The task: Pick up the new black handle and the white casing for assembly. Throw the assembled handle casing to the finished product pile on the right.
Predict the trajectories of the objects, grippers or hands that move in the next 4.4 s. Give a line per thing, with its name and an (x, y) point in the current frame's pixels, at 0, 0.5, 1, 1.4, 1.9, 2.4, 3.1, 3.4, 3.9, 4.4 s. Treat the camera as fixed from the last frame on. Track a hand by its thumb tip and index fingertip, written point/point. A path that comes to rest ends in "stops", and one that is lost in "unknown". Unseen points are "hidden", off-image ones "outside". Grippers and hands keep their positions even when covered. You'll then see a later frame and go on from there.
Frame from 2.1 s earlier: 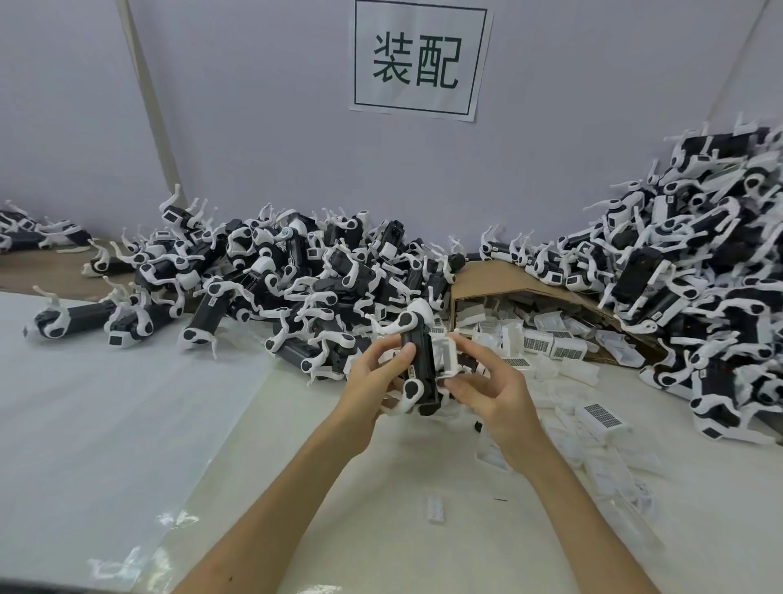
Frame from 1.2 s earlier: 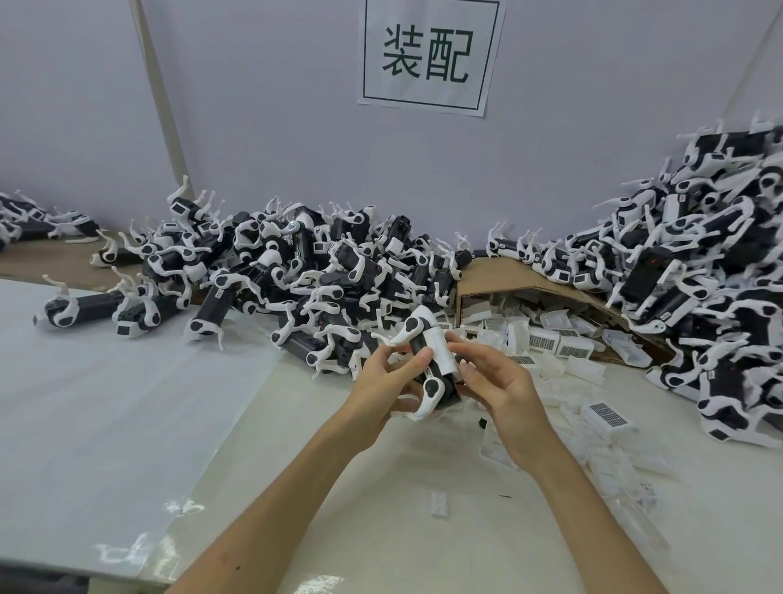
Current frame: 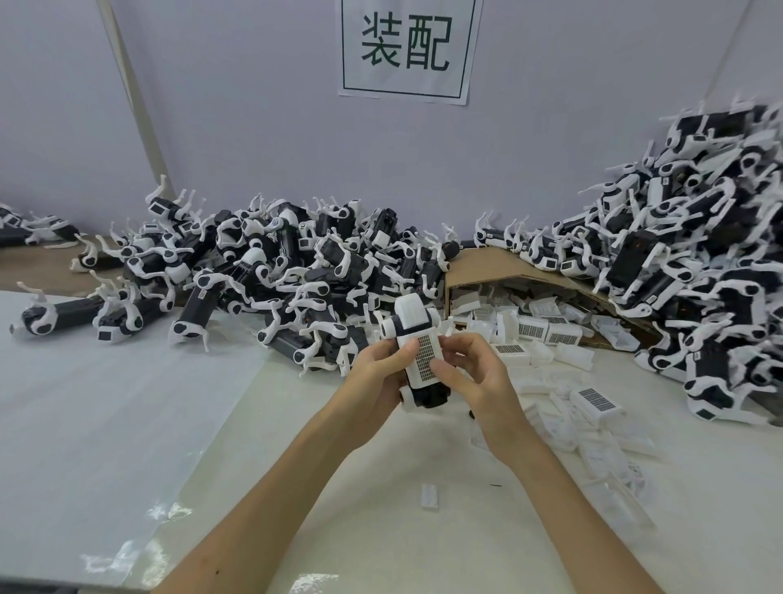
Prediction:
black toy body with white legs: (420, 352) (419, 352) (418, 357) (421, 359) (435, 368) (431, 367) (446, 391) (464, 402) outside outside
white casing with grid panel: (422, 359) (422, 358) (421, 362) (424, 363) (435, 371) (431, 370) (443, 395) (469, 391) outside hidden
left hand: (418, 342)/(435, 340) (415, 338)/(440, 339) (424, 337)/(442, 340) (422, 334)/(444, 343) (460, 387)/(447, 362) (449, 394)/(442, 361) (456, 371)/(456, 374) (382, 322)/(405, 344) (383, 329)/(404, 354) (429, 383)/(420, 345)
right hand: (429, 363)/(437, 348) (424, 364)/(422, 345) (417, 369)/(415, 346) (410, 369)/(415, 348) (439, 341)/(418, 370) (437, 350)/(417, 373) (470, 348)/(448, 346) (485, 337)/(468, 350) (734, 51)/(712, 59) (458, 365)/(459, 346)

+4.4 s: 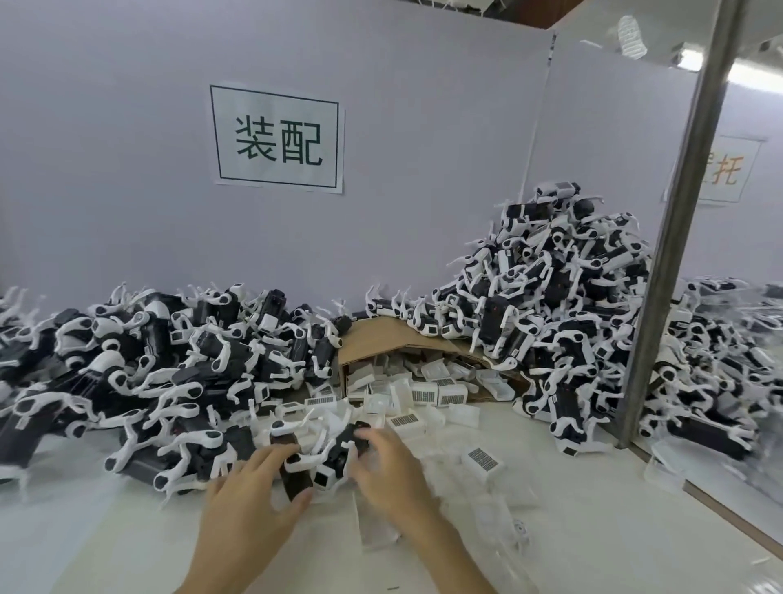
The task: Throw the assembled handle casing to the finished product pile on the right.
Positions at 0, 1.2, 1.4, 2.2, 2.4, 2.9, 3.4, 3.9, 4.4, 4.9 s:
black toy body with white legs: (340, 454) (348, 442) (315, 467) (288, 441) (288, 434) (290, 436) (281, 434) (295, 444) (304, 447) (304, 451)
white casing with grid panel: hidden hidden hidden (367, 469) (366, 448) (338, 454) (329, 456) (331, 447) (324, 448) (319, 454)
left hand: (318, 482)/(307, 439) (303, 457)/(302, 442) (325, 476)/(326, 462) (268, 428)/(308, 424) (280, 440)/(303, 420) (288, 444)/(303, 418) (281, 440)/(298, 419) (299, 447)/(310, 425) (300, 450)/(315, 428) (295, 452)/(318, 426)
right hand: (349, 453)/(350, 431) (379, 415)/(358, 418) (351, 429)/(319, 432) (371, 463)/(364, 456) (370, 442)/(368, 445) (336, 437)/(333, 439) (323, 480)/(318, 433) (323, 447)/(330, 430) (337, 450)/(332, 428) (324, 455)/(327, 430)

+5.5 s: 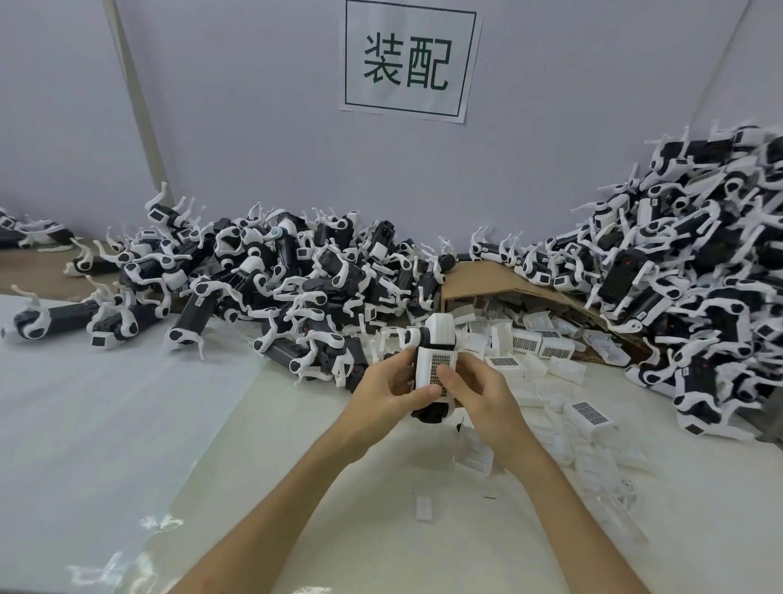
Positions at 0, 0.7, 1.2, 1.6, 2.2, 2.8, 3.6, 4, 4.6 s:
black toy body with white legs: (433, 367) (437, 372) (438, 371) (441, 371) (436, 367) (419, 366) (425, 374) (426, 379) (434, 395)
white casing with grid panel: (436, 372) (436, 377) (433, 380) (436, 385) (430, 378) (418, 371) (420, 381) (423, 385) (427, 396)
left hand: (440, 384)/(441, 350) (441, 389)/(444, 359) (447, 408)/(443, 363) (444, 411)/(444, 373) (442, 392)/(439, 360) (417, 358)/(434, 354) (429, 356)/(436, 370) (430, 360)/(430, 385) (383, 336)/(403, 367)
right hand: (441, 365)/(428, 357) (436, 361)/(428, 360) (448, 356)/(430, 366) (427, 377)/(435, 359) (441, 365)/(433, 368) (410, 387)/(409, 358) (435, 365)/(422, 365) (454, 346)/(433, 380) (448, 353)/(433, 351)

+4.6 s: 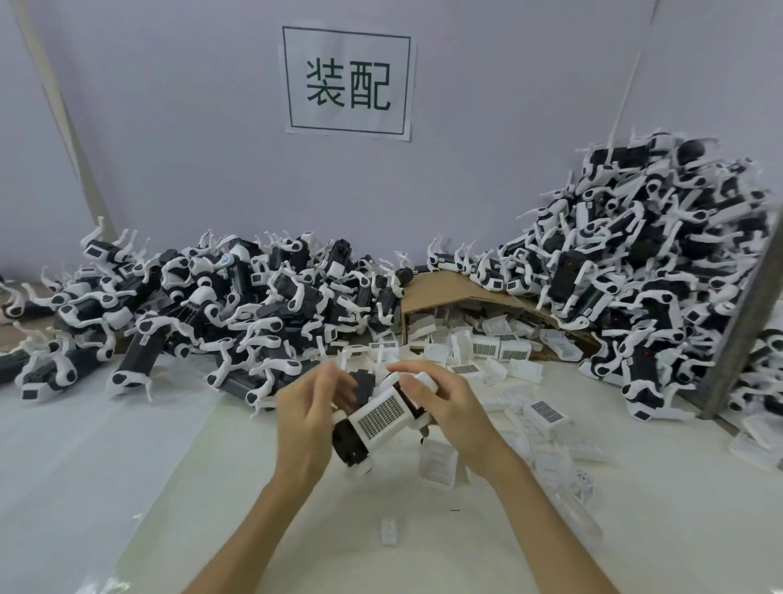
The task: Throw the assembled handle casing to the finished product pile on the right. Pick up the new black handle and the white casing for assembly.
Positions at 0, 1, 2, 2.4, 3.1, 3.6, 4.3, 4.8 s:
black toy body with white legs: (382, 418) (635, 109) (630, 160) stops
black toy body with white legs: (360, 383) (360, 400) (369, 389) (380, 378) (382, 390) (353, 370) stops
black toy body with white legs and casing: hidden hidden hidden (518, 312) (518, 312) (514, 401) (501, 394) (498, 365)
left hand: (332, 361)/(357, 389) (372, 475)/(366, 428) (349, 371)/(358, 387) (347, 351)/(365, 355) (356, 357)/(376, 379) (330, 365)/(341, 360) stops
right hand: (399, 371)/(385, 370) (449, 230)/(448, 219) (379, 418)/(378, 364) (376, 400)/(385, 364) (407, 394)/(380, 348) (493, 418)/(494, 383) (475, 400)/(493, 390) (490, 349)/(493, 365)

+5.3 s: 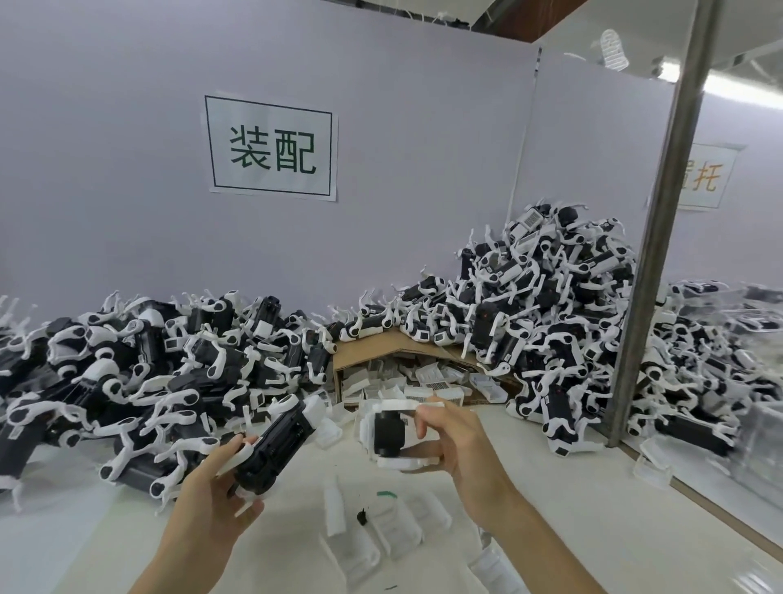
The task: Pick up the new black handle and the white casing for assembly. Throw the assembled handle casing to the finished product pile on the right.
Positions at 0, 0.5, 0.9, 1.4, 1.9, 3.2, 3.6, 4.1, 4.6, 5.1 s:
black toy body with white legs: (279, 446) (277, 447) (281, 451) (293, 437) (309, 444) (258, 438) (279, 442) (293, 448) (299, 455) (299, 456)
black toy body with white legs and casing: (398, 434) (492, 168) (517, 234) hidden hidden hidden hidden hidden hidden hidden
left hand: (247, 435)/(264, 433) (248, 435)/(262, 439) (253, 437)/(263, 444) (260, 442)/(281, 439) (304, 452)/(308, 438) (263, 436)/(269, 436) (286, 451)/(282, 461) (302, 458)/(308, 440) stops
right hand: (418, 412)/(427, 437) (543, 168)/(521, 176) (414, 347)/(404, 339) (313, 437)/(317, 418) (307, 446)/(310, 421) (310, 474)/(305, 435) (312, 427)/(313, 424) (306, 446)/(310, 417) (304, 446)/(313, 421) (309, 440)/(309, 421)

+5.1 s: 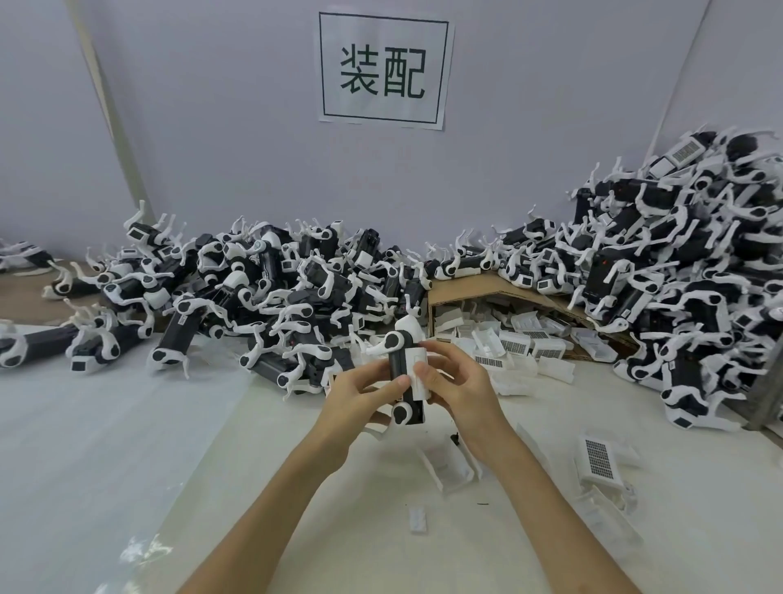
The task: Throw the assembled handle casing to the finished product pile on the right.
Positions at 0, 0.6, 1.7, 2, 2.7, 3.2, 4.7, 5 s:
black toy body with white legs: (405, 372) (397, 374) (396, 367) (396, 372) (389, 371) (387, 369) (374, 371) (383, 374)
white casing with grid panel: (417, 374) (400, 378) (399, 373) (398, 378) (393, 376) (391, 375) (374, 375) (384, 381)
left hand: (408, 375)/(417, 362) (411, 368)/(413, 364) (403, 364)/(410, 355) (397, 361)/(413, 357) (392, 354)/(412, 363) (389, 346)/(418, 360) (371, 340)/(404, 360) (384, 349)/(406, 356)
right hand: (414, 360)/(414, 344) (406, 365)/(404, 353) (406, 361)/(389, 353) (399, 364)/(392, 355) (396, 371)/(392, 351) (388, 371)/(394, 342) (395, 370)/(385, 357) (389, 371)/(390, 361)

